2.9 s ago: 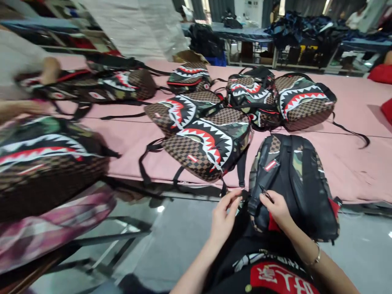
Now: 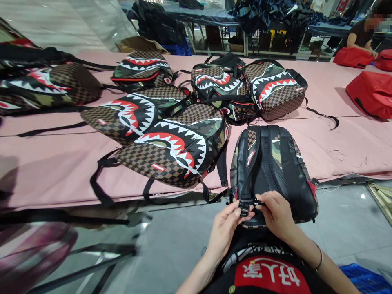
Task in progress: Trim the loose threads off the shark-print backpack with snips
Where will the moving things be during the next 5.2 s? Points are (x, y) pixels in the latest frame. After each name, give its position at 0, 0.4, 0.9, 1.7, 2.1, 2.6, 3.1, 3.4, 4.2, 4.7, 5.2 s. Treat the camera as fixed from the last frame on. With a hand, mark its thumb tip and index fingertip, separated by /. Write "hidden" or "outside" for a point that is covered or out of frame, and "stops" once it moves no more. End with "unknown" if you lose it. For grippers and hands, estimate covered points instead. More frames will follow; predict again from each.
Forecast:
shark-print checkered backpack: (273, 173) (272, 173) (272, 173) (272, 173) (272, 173) (272, 174) (270, 182) (268, 183) stops
thread snips with red ribbon: (257, 202) (258, 202) (262, 199) (257, 204) (259, 204) (259, 203) (277, 186) (280, 182) (278, 191) stops
left hand: (242, 210)/(247, 203) (245, 211)/(245, 202) (244, 211)/(240, 213) (243, 212)/(242, 215) (246, 211)/(238, 215) (245, 213)/(239, 216) (255, 163)/(253, 163) (261, 170)/(260, 167) (255, 185)/(255, 176) (258, 189)/(258, 180) (259, 193)/(259, 184)
right hand: (260, 204)/(255, 201) (263, 205)/(259, 202) (264, 204)/(261, 199) (264, 206)/(261, 204) (265, 205)/(262, 205) (264, 205)/(262, 207) (278, 181)/(274, 182) (281, 181)/(278, 180) (276, 195)/(275, 193) (271, 195)/(271, 191) (276, 196)/(274, 192)

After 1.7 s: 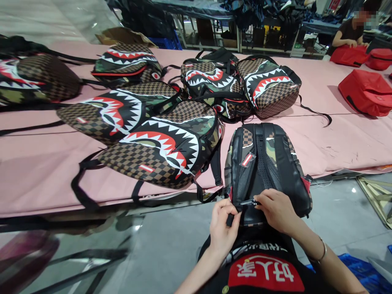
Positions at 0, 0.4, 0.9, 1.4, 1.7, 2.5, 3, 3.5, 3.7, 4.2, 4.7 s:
shark-print checkered backpack: (266, 171) (266, 171) (266, 173) (264, 180) (262, 182) stops
thread snips with red ribbon: (251, 203) (253, 203) (253, 202) (271, 184) (274, 180) (272, 189) (271, 190) (272, 189) (271, 190) (278, 174) (274, 167)
left hand: (237, 212)/(236, 215) (240, 211)/(232, 214) (239, 212)/(233, 216) (249, 162)/(247, 161) (254, 169)/(254, 166) (249, 184)/(249, 175) (252, 188)/(252, 179) (252, 192)/(253, 183) (253, 196)/(254, 186) (254, 195)/(254, 185) unknown
right hand: (258, 205)/(255, 203) (259, 204)/(256, 203) (258, 203)/(256, 206) (271, 179)/(268, 180) (275, 180)/(272, 178) (270, 193)/(269, 192) (265, 193)/(265, 190) (269, 194)/(268, 190) (268, 194)/(266, 190) (275, 178)/(271, 174) (265, 171)/(265, 170)

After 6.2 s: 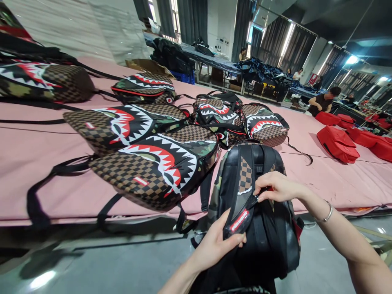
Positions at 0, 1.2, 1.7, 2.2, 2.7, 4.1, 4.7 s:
shark-print checkered backpack: (255, 212) (253, 213) (253, 214) (256, 215) (255, 215) (247, 209) (251, 211)
thread snips with red ribbon: (256, 198) (243, 214) (258, 191) (254, 201) (249, 205) (249, 214) (252, 214)
left hand: (247, 235)/(245, 218) (247, 234)/(245, 212) (240, 234)/(239, 213) (241, 240)/(242, 222) (243, 239)/(243, 220) (251, 222)/(246, 209) (253, 223)/(249, 206)
right hand: (256, 202)/(256, 200) (240, 219)/(247, 214) (259, 197)/(257, 191) (256, 207)/(253, 201) (251, 213)/(247, 209) (257, 220)/(253, 214) (259, 220)/(256, 217)

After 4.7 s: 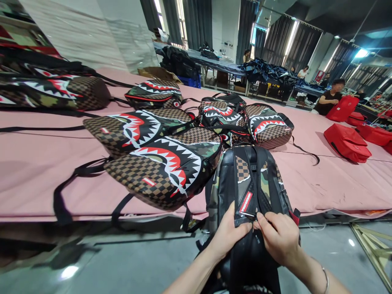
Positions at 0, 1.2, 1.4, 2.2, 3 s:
thread snips with red ribbon: (252, 216) (256, 216) (264, 204) (257, 204) (256, 204)
left hand: (253, 225)/(250, 208) (257, 223)/(253, 208) (252, 227)/(251, 215) (246, 244)/(248, 230) (245, 242)/(248, 226)
right hand: (259, 222)/(257, 219) (263, 219)/(259, 218) (267, 208)/(266, 204) (256, 211)/(256, 207) (256, 206)/(256, 203)

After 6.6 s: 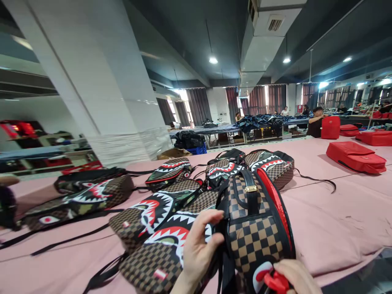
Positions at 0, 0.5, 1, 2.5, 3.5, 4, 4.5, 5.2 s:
shark-print checkered backpack: (256, 233) (257, 238) (257, 238) (271, 225) (267, 248) (249, 253) (255, 269) (257, 239)
thread snips with red ribbon: (292, 240) (271, 228) (260, 226) (317, 212) (311, 207) hidden hidden (306, 222)
left hand: (223, 233)/(222, 214) (237, 219)/(238, 226) (237, 217)/(237, 226) (246, 174)/(253, 168) (298, 230)/(303, 238) (300, 235)/(304, 235) (278, 214)/(284, 203) (277, 198)/(279, 204)

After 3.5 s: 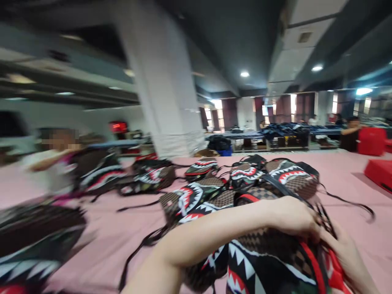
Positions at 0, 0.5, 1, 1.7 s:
shark-print checkered backpack: (276, 249) (259, 250) (263, 263) (266, 236)
thread snips with red ribbon: (326, 220) hidden hidden (316, 232)
left hand: (307, 238)/(312, 248) (310, 244)/(314, 246) (289, 219)/(296, 209) (289, 203)/(290, 209)

